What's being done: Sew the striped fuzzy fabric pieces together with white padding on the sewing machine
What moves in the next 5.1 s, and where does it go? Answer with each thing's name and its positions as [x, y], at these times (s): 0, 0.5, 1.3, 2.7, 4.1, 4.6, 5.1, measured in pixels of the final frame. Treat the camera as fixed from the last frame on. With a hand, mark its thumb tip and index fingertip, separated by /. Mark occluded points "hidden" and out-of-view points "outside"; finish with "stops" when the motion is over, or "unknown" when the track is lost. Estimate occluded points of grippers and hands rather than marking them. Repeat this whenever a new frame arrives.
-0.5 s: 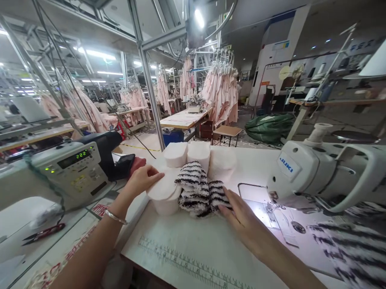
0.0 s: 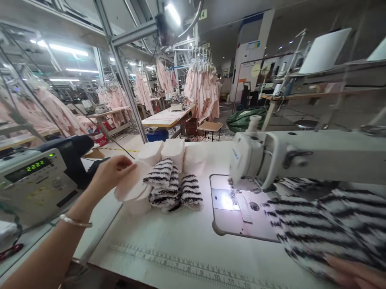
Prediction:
white padding piece: [133, 181] [260, 244] hidden hidden hidden hidden hidden
striped fuzzy fabric piece: [309, 233] [317, 237] [243, 263] [230, 243] [238, 232] [234, 223] [230, 219]
left hand: [137, 164]/[131, 167] [222, 205]/[218, 197] [235, 216]/[243, 216] [224, 216]/[229, 205] [232, 230]/[245, 215] [227, 220]/[241, 207] [206, 207]/[219, 204]

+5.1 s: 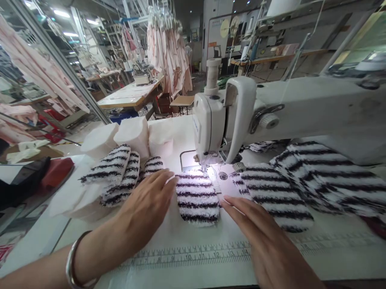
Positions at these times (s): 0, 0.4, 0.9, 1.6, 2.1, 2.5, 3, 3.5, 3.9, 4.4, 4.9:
striped fuzzy fabric piece: [197, 197] [199, 191] [195, 179] [192, 172] [192, 178] [196, 187] [200, 185] [198, 180] [196, 180] [195, 180] [187, 163]
left hand: [170, 192]/[185, 185] [205, 211]/[210, 215] [200, 194]/[206, 196] [199, 182]/[200, 184] [193, 186]/[200, 188] [193, 184]/[198, 188] [198, 196]/[205, 187] [206, 200]/[207, 197] [197, 201]/[202, 204] [205, 208]/[213, 202] [195, 187]/[206, 181]
right hand: [255, 233]/[222, 202] [220, 243]/[205, 218] [216, 218]/[201, 200] [230, 192]/[205, 181] [221, 203]/[202, 187] [229, 198]/[202, 183] [232, 190]/[207, 184] [252, 232]/[219, 204] [250, 231]/[220, 205] [236, 221]/[212, 195] [224, 195]/[208, 182]

